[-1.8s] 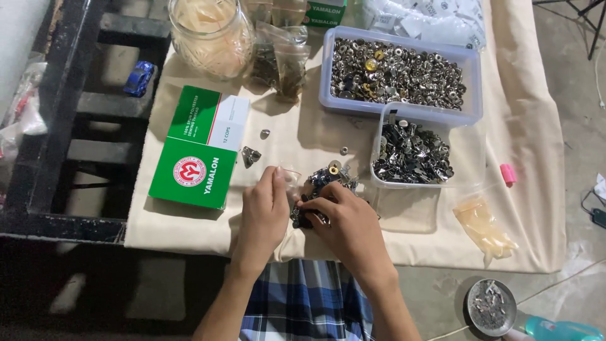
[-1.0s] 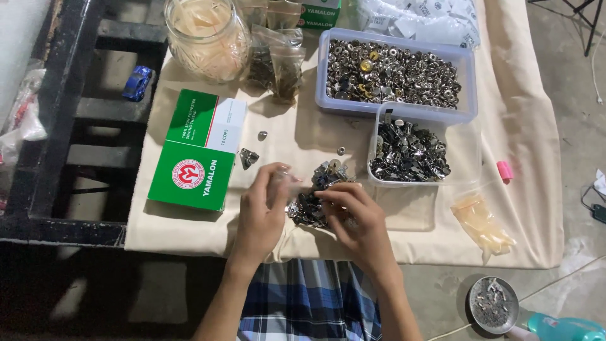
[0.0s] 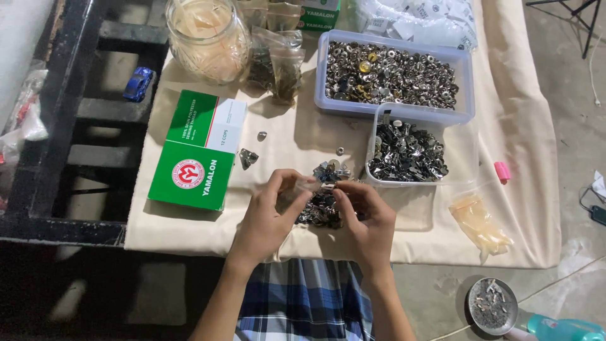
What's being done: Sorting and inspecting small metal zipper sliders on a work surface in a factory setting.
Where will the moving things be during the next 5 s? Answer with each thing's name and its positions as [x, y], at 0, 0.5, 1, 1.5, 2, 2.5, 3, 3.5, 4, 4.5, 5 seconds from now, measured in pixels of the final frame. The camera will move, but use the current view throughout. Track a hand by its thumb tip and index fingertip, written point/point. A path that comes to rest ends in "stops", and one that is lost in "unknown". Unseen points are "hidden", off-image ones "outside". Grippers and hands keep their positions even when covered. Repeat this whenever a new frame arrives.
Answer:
small clear plastic zip bag: [301, 189] [299, 201] [296, 190] [287, 181] [297, 198] [298, 200] [300, 199] [296, 199] [297, 201] [296, 200] [301, 202]
loose pile of metal zipper sliders: [323, 200] [326, 195] [322, 197] [315, 199] [322, 213] [324, 207] [324, 206] [325, 207] [325, 206] [321, 207] [326, 207]
left hand: [314, 192]/[309, 177] [321, 213]/[313, 180] [311, 189]/[301, 162] [289, 179]/[296, 165] [320, 202]/[301, 169] [310, 192]/[306, 195] [318, 193]/[323, 186] [314, 208]/[321, 185] [317, 210]/[321, 183] [314, 205]/[322, 190] [319, 206]/[325, 186]
right hand: [333, 192]/[335, 184] [327, 199]/[318, 187] [345, 194]/[341, 172] [330, 193]/[324, 165] [343, 216]/[327, 199] [339, 209]/[341, 195] [315, 232]/[327, 195] [337, 201]/[331, 197] [323, 216]/[331, 197] [333, 199]/[328, 193] [342, 199]/[337, 194]

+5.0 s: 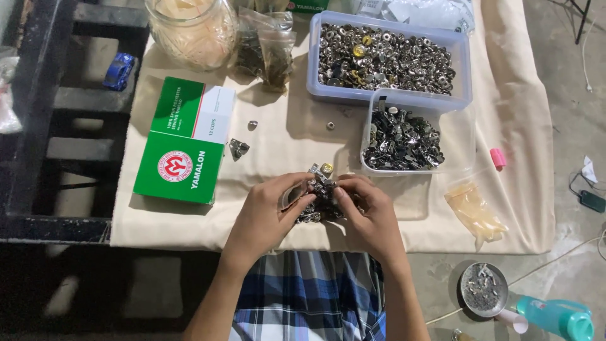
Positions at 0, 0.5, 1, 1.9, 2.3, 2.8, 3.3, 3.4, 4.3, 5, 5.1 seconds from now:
small clear plastic zip bag: [294, 194] [279, 190] [292, 195] [291, 189] [297, 199] [302, 204] [303, 201] [302, 201] [271, 183] [292, 186] [289, 187]
left hand: [312, 198]/[318, 176] [297, 178]/[304, 170] [309, 191]/[314, 181] [308, 191]/[307, 181] [317, 204]/[315, 188] [312, 213]/[317, 194] [316, 211]/[318, 190] [318, 210]/[318, 190] [284, 170]/[293, 179] [302, 180]/[313, 174] [302, 179]/[309, 184]
right hand: [337, 190]/[331, 184] [326, 203]/[330, 189] [331, 193]/[336, 192] [336, 197]/[335, 190] [335, 197]/[334, 189] [322, 206]/[321, 192] [322, 212]/[322, 202] [324, 211]/[324, 204] [360, 190]/[349, 192] [333, 200]/[326, 167] [330, 201]/[328, 170]

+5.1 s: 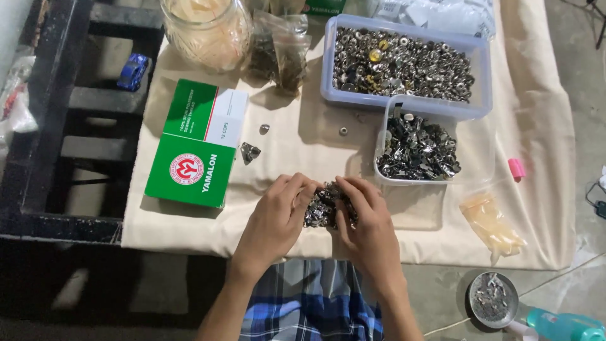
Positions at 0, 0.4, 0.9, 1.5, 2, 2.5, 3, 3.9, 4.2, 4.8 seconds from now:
small clear plastic zip bag: [299, 195] [299, 193] [315, 207] [306, 203] [299, 199] [294, 200] [295, 196] [294, 196] [313, 213] [291, 194]
left hand: [314, 188]/[320, 192] [312, 186]/[318, 195] [323, 205]/[327, 192] [306, 191]/[305, 200] [320, 199]/[323, 193] [316, 211]/[318, 183] [310, 199]/[321, 187] [306, 196]/[319, 180] [307, 214]/[334, 174] [290, 186]/[294, 183]
right hand: [341, 209]/[339, 178] [337, 206]/[337, 189] [350, 195]/[350, 192] [345, 203]/[340, 195] [319, 222]/[337, 195] [337, 210]/[340, 192] [322, 230]/[337, 189] [351, 209]/[350, 193] [351, 213]/[347, 179] [350, 212]/[346, 183]

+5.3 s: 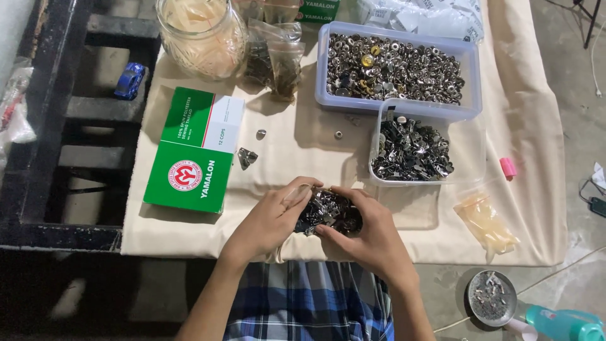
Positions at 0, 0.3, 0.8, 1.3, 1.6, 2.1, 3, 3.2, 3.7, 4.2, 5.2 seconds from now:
small clear plastic zip bag: [296, 197] [298, 200] [294, 196] [299, 198] [295, 200] [280, 203] [291, 199] [293, 197] [288, 192] stops
left hand: [309, 191]/[327, 184] [326, 215]/[328, 187] [305, 205]/[322, 193] [317, 211]/[324, 198] [310, 192]/[325, 203] [305, 193]/[318, 195] [313, 191]/[325, 193] [326, 218]/[324, 190] [308, 203]/[316, 185] [308, 211]/[314, 184] [303, 206]/[316, 185]
right hand: [322, 230]/[330, 188] [327, 218]/[329, 194] [351, 208]/[341, 192] [324, 220]/[327, 193] [340, 213]/[333, 198] [365, 218]/[353, 200] [312, 233]/[329, 202] [320, 221]/[330, 203] [340, 206]/[330, 201] [337, 232]/[329, 201] [332, 229]/[330, 203]

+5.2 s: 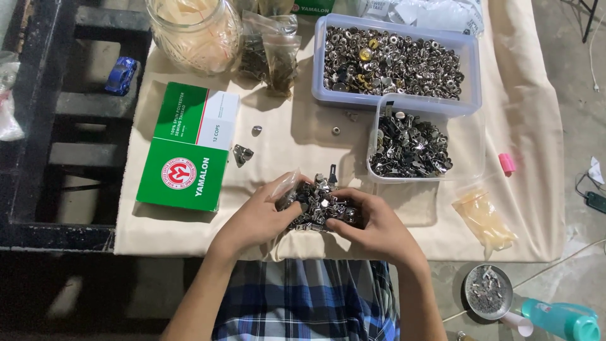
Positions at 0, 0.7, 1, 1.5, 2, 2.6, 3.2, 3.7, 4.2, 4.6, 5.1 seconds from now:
small clear plastic zip bag: [285, 189] [281, 185] [280, 184] [278, 184] [279, 188] [277, 199] [294, 202] [266, 195] [300, 206] [298, 201] [297, 206]
left hand: [300, 204]/[314, 182] [309, 199]/[317, 180] [300, 186]/[314, 180] [317, 177]/[319, 181] [304, 180]/[317, 174] [294, 191]/[311, 191] [307, 196]/[320, 190] [278, 180]/[291, 187] [311, 197]/[323, 182] [307, 206]/[318, 185] [321, 211]/[323, 205]
right hand: [330, 227]/[328, 201] [345, 208]/[335, 192] [345, 197]/[331, 192] [317, 221]/[321, 196] [324, 209]/[328, 201] [339, 223]/[322, 214] [332, 207]/[336, 181] [330, 220]/[320, 196] [358, 204]/[358, 194] [345, 209]/[342, 199] [331, 213]/[328, 203]

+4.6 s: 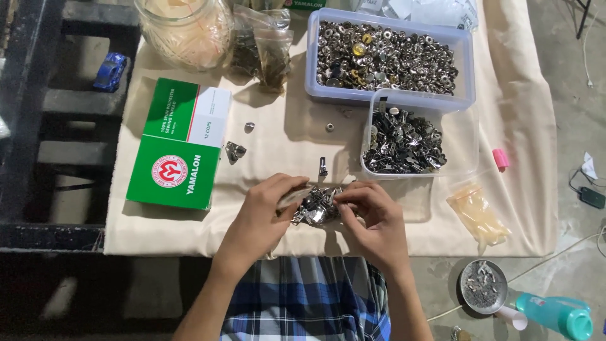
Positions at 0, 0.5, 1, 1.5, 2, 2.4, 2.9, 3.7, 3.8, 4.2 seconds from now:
small clear plastic zip bag: [292, 199] [290, 204] [292, 217] [294, 216] [295, 218] [294, 218] [291, 222] [287, 230] [288, 223] [280, 198]
left hand: [300, 203]/[312, 182] [314, 208]/[316, 202] [325, 220]/[300, 215] [318, 220]/[311, 205] [298, 227]/[312, 205] [314, 213]/[313, 203] [313, 226]/[320, 198] [315, 237]/[317, 203] [295, 226]/[312, 193] [283, 188]/[278, 195]
right hand: [339, 206]/[336, 196] [325, 210]/[321, 200] [328, 212]/[333, 199] [305, 217]/[307, 209] [308, 217]/[304, 213] [329, 228]/[316, 224] [306, 233]/[304, 227] [271, 240]/[286, 219] [276, 232]/[283, 218] [359, 211]/[371, 196]

